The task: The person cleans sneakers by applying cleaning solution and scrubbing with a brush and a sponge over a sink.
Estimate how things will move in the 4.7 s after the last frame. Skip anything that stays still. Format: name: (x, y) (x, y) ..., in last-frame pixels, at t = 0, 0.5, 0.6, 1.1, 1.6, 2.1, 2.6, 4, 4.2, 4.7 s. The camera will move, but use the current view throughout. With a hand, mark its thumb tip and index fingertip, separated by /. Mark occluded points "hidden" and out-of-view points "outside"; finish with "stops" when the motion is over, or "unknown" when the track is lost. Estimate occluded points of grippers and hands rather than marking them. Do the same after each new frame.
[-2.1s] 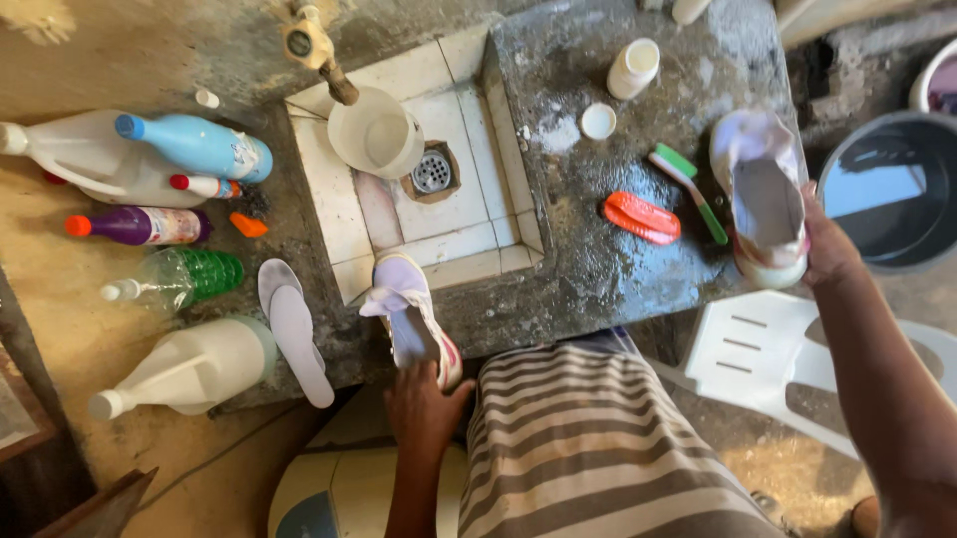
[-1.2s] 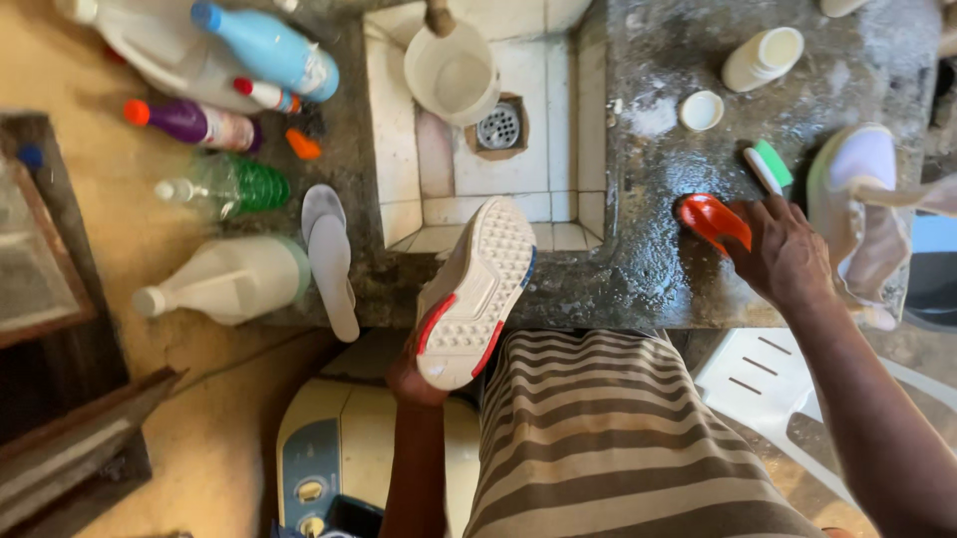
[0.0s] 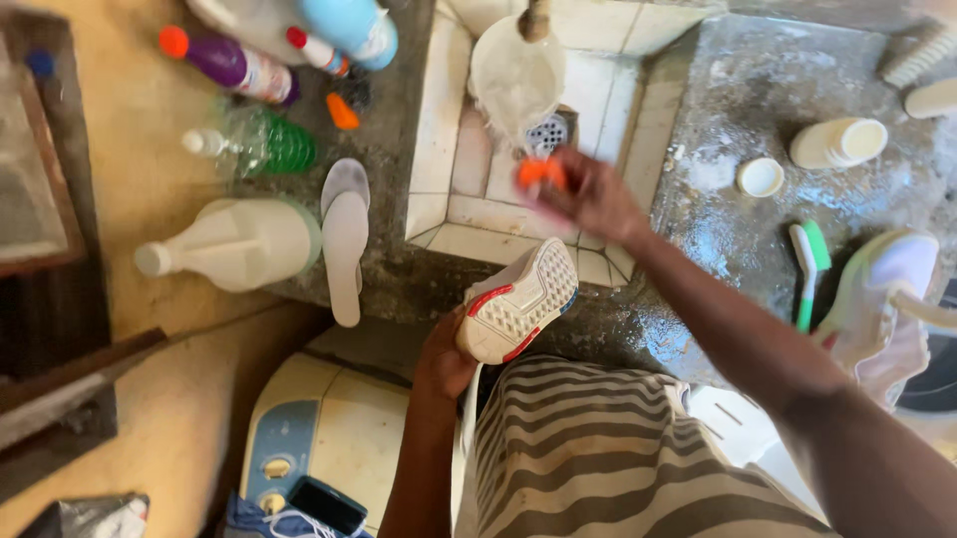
white and lilac sneaker: (517, 302) (550, 265) (538, 287) (524, 304) (530, 291) (540, 295) (527, 287) (502, 284) (499, 293) (473, 326)
orange scrub brush: (541, 173) (519, 333) (543, 327) (576, 204) (520, 373) (551, 321) (724, 265) (728, 265) (728, 273) (537, 282)
left hand: (452, 311)/(478, 297) (486, 313)/(496, 284) (481, 312)/(500, 287) (489, 325)/(509, 302) (488, 325)/(502, 301) (476, 316)/(504, 302) (526, 350)/(503, 347) (455, 262)/(503, 255) (469, 283)/(490, 263) (542, 314)/(544, 304)
right hand: (534, 194)/(542, 184) (529, 335)/(517, 307) (531, 346)/(519, 321) (555, 220)/(580, 213) (517, 380)/(511, 349) (541, 314)/(543, 279) (706, 277)/(729, 266) (705, 263)/(735, 265) (704, 270)/(737, 269) (529, 300)/(536, 276)

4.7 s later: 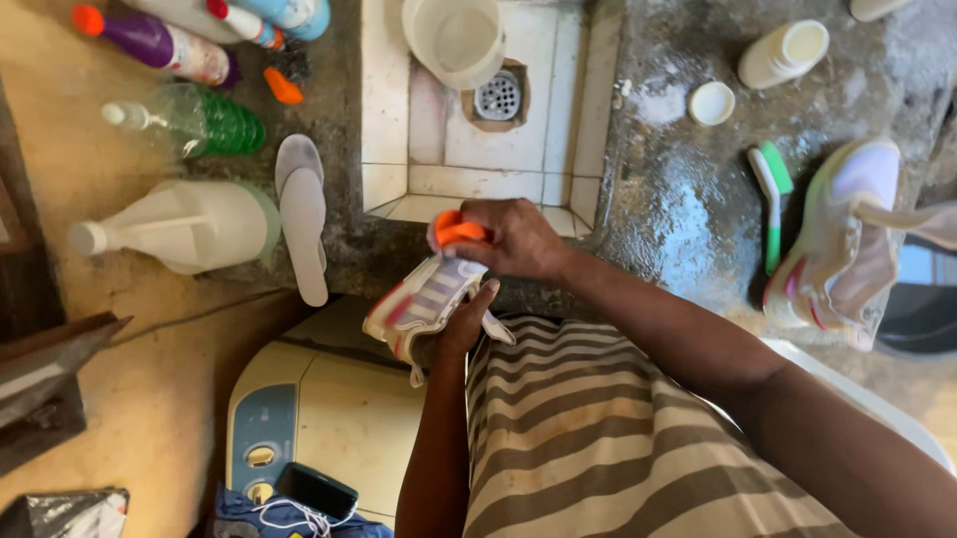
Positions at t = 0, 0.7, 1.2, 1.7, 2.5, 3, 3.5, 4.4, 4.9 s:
white and lilac sneaker: (426, 303) (430, 297) (447, 273) (449, 279) (440, 266) (450, 275) (437, 265) (404, 220) (410, 238)
orange scrub brush: (459, 232) (462, 199) (516, 203) (510, 201) (471, 218) (477, 111) (458, 44) (473, 223) (545, 194)
left hand: (491, 285)/(496, 279) (473, 284)/(482, 276) (421, 250)/(452, 238) (413, 244)/(463, 239) (392, 238)/(453, 231) (390, 260)/(453, 249) (368, 253)/(430, 233) (346, 223)/(409, 190) (343, 251)/(402, 208)
right hand: (456, 253)/(463, 231) (466, 224)/(480, 215) (514, 216)/(519, 211) (522, 233)/(505, 221) (470, 240)/(468, 222) (472, 120)/(485, 98) (449, 50)/(464, 38) (471, 233)/(481, 230) (541, 207)/(556, 184)

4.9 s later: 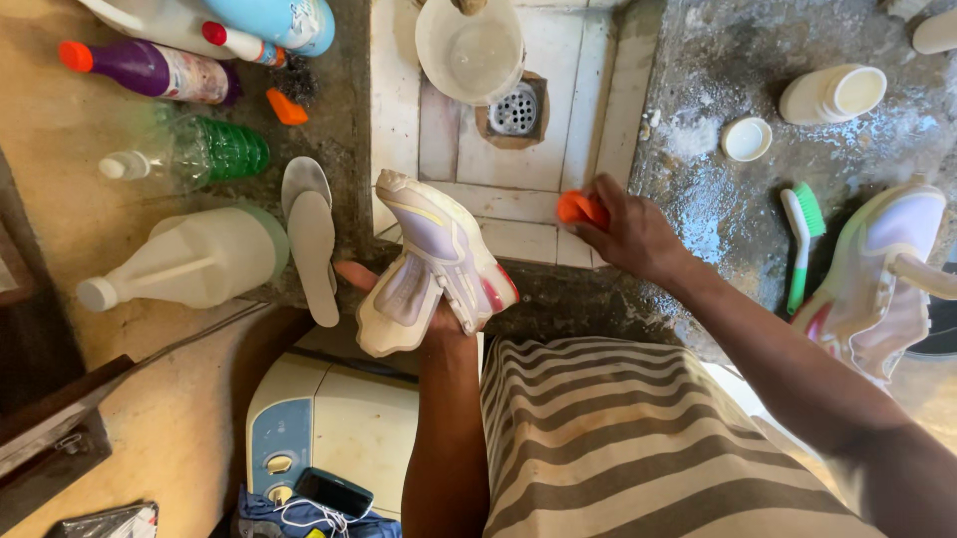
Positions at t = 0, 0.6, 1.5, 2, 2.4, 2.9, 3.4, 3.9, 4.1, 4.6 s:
white and lilac sneaker: (437, 262) (537, 282) (597, 291) (529, 276) (513, 283) (485, 286) (488, 286) (463, 275) (441, 286) (490, 289)
orange scrub brush: (580, 211) (680, 226) stops
left hand: (366, 280)/(427, 226) (406, 282)/(469, 240) (430, 274)/(496, 250) (413, 237)/(488, 229) (408, 247)/(483, 229) (412, 217)/(472, 240) (422, 221)/(482, 246) (451, 276)/(460, 247) (493, 281)/(493, 260) (574, 297)/(555, 287)
right hand: (576, 225)/(593, 200) (607, 265)/(576, 178) (612, 210)/(563, 189) (543, 210)/(508, 214) (528, 220)/(495, 233) (532, 235)/(499, 232) (535, 237)/(504, 240) (563, 266)/(555, 251) (571, 259)/(560, 252) (581, 251)/(548, 231)

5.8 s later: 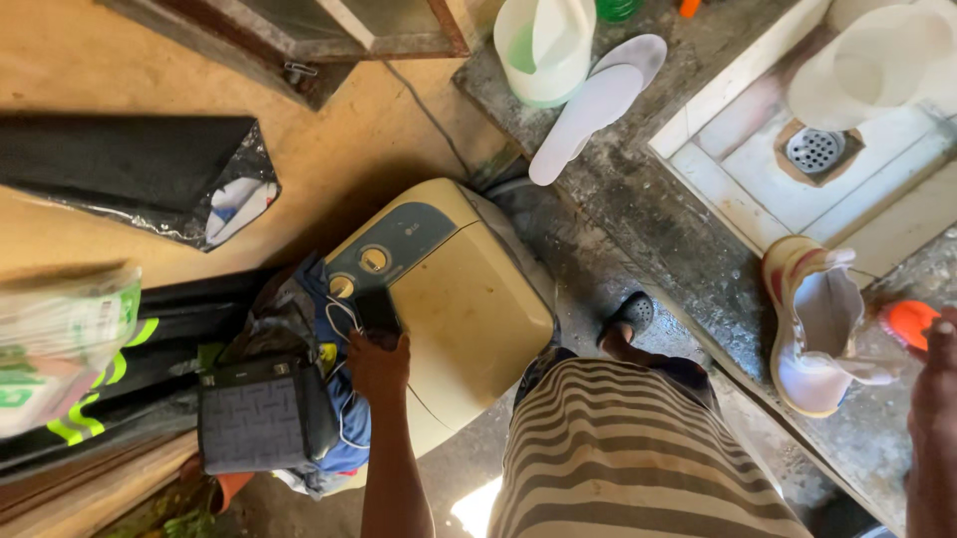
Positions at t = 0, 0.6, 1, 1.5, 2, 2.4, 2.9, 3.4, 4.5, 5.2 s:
black smartphone: (375, 315) (385, 313) (380, 314) (532, 300) (611, 291) (565, 91) outside outside outside outside
left hand: (408, 333)/(349, 327) (415, 332)/(372, 330) (411, 333)/(367, 328) (546, 338)/(506, 289) (594, 324)/(577, 268) (601, 154)/(544, 89) outside outside outside outside
right hand: (939, 331)/(928, 318) (916, 332)/(932, 321) (892, 316)/(913, 305) (635, 310)/(617, 284) (665, 299)/(644, 281) (684, 329)/(672, 302) (777, 343)/(776, 309) (794, 338)/(793, 312) (802, 339)/(808, 314) (810, 326)/(815, 303)

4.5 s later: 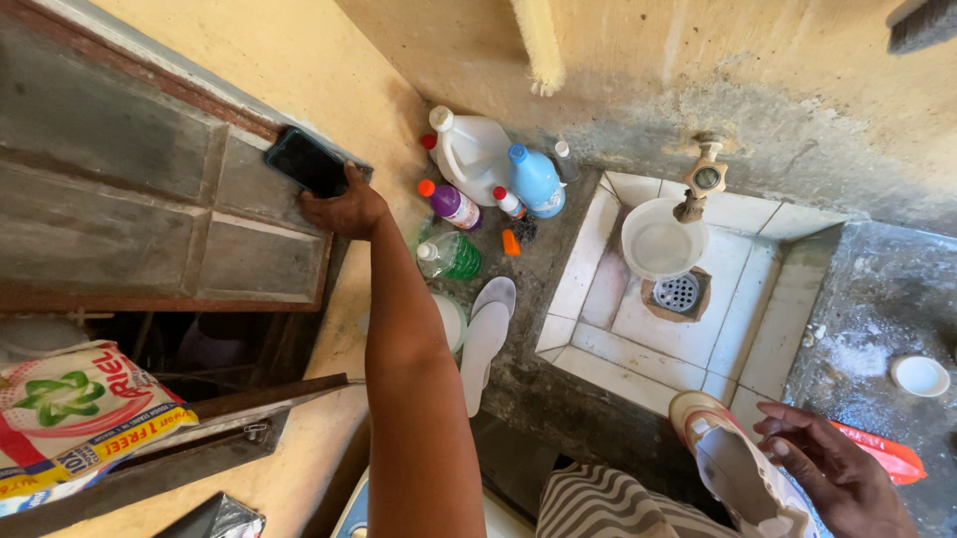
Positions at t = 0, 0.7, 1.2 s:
black smartphone: (309, 163) (321, 167) (339, 177)
left hand: (351, 164)/(306, 192) (342, 173)/(308, 193) (328, 207)/(309, 206)

